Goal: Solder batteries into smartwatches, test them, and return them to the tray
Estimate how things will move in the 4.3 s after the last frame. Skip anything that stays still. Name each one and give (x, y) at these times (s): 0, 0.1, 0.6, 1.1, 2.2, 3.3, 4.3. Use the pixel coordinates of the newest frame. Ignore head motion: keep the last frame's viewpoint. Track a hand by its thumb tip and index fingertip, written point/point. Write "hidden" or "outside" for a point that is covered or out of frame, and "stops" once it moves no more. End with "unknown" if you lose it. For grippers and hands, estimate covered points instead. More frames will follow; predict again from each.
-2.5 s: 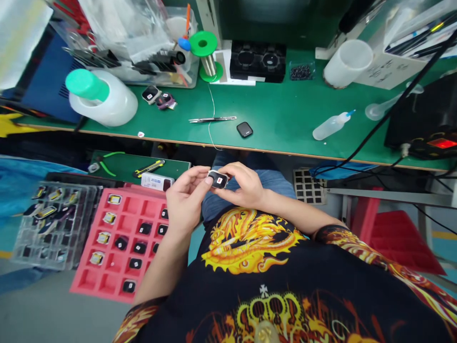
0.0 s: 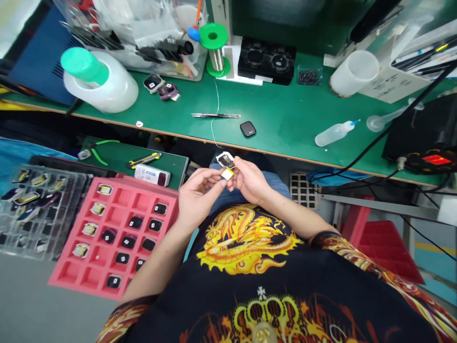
silver smartwatch body with black screen: (226, 163) (226, 163) (224, 166) (219, 177) (219, 178) (201, 174) (204, 173)
left hand: (227, 182)/(224, 172) (227, 182)/(224, 172) (224, 182)/(222, 175) (216, 182)/(213, 169) (221, 191)/(213, 169) (209, 178)/(206, 169) (210, 178)/(205, 168)
right hand: (233, 155)/(225, 169) (233, 155)/(225, 169) (230, 158)/(223, 171) (216, 188)/(218, 173) (220, 191)/(219, 169) (208, 179)/(208, 165) (209, 174)/(210, 164)

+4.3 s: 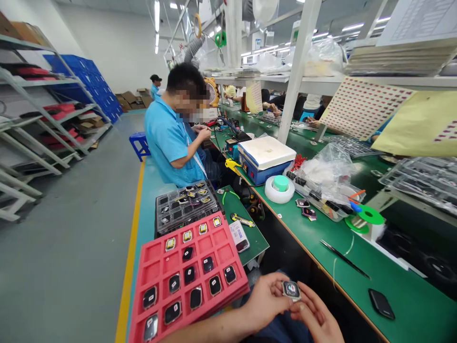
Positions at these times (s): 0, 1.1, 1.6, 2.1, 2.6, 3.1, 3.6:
silver smartwatch body with black screen: (291, 290) (294, 291) (293, 292) (293, 292) (293, 292) (295, 293) (315, 297)
left hand: (299, 305)/(292, 284) (304, 308)/(298, 291) (303, 309)/(297, 292) (303, 310)/(296, 291) (302, 309)/(296, 290) (301, 308)/(299, 290) (311, 301)/(313, 297)
right hand: (301, 301)/(298, 285) (302, 303)/(299, 287) (301, 303)/(298, 287) (301, 304)/(298, 287) (301, 304)/(298, 288) (299, 305)/(298, 286) (322, 320)/(321, 301)

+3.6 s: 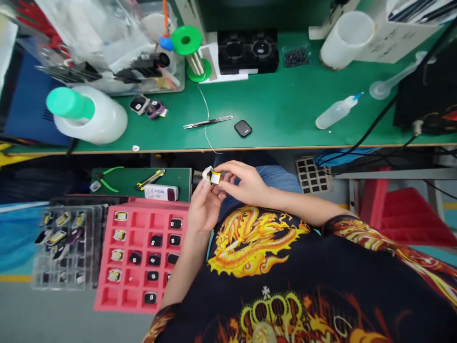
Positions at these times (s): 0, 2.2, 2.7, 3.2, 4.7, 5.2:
silver smartwatch body with black screen: (211, 175) hidden hidden (274, 256) (238, 193) (228, 185)

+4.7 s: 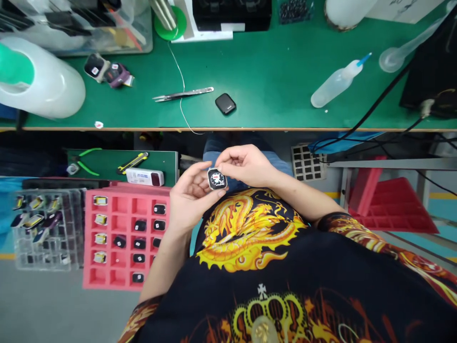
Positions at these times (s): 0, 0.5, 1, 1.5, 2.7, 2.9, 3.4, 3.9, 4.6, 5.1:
silver smartwatch body with black screen: (217, 179) (204, 170) (205, 167) (201, 166) (207, 164) (207, 165) (205, 167) (199, 166) (204, 167) (202, 168)
left hand: (227, 195)/(211, 164) (223, 181)/(203, 157) (219, 177)/(204, 155) (221, 180)/(197, 154) (205, 177)/(194, 155) (201, 173)/(195, 157) (221, 185)/(196, 156) (213, 174)/(192, 154) (216, 176)/(200, 158) (216, 176)/(199, 156)
right hand: (216, 169)/(217, 170) (218, 184)/(212, 162) (212, 200)/(201, 177) (215, 183)/(208, 164) (209, 174)/(209, 152) (208, 179)/(209, 156) (211, 178)/(208, 159) (218, 178)/(201, 160) (209, 197)/(199, 178) (216, 188)/(210, 169)

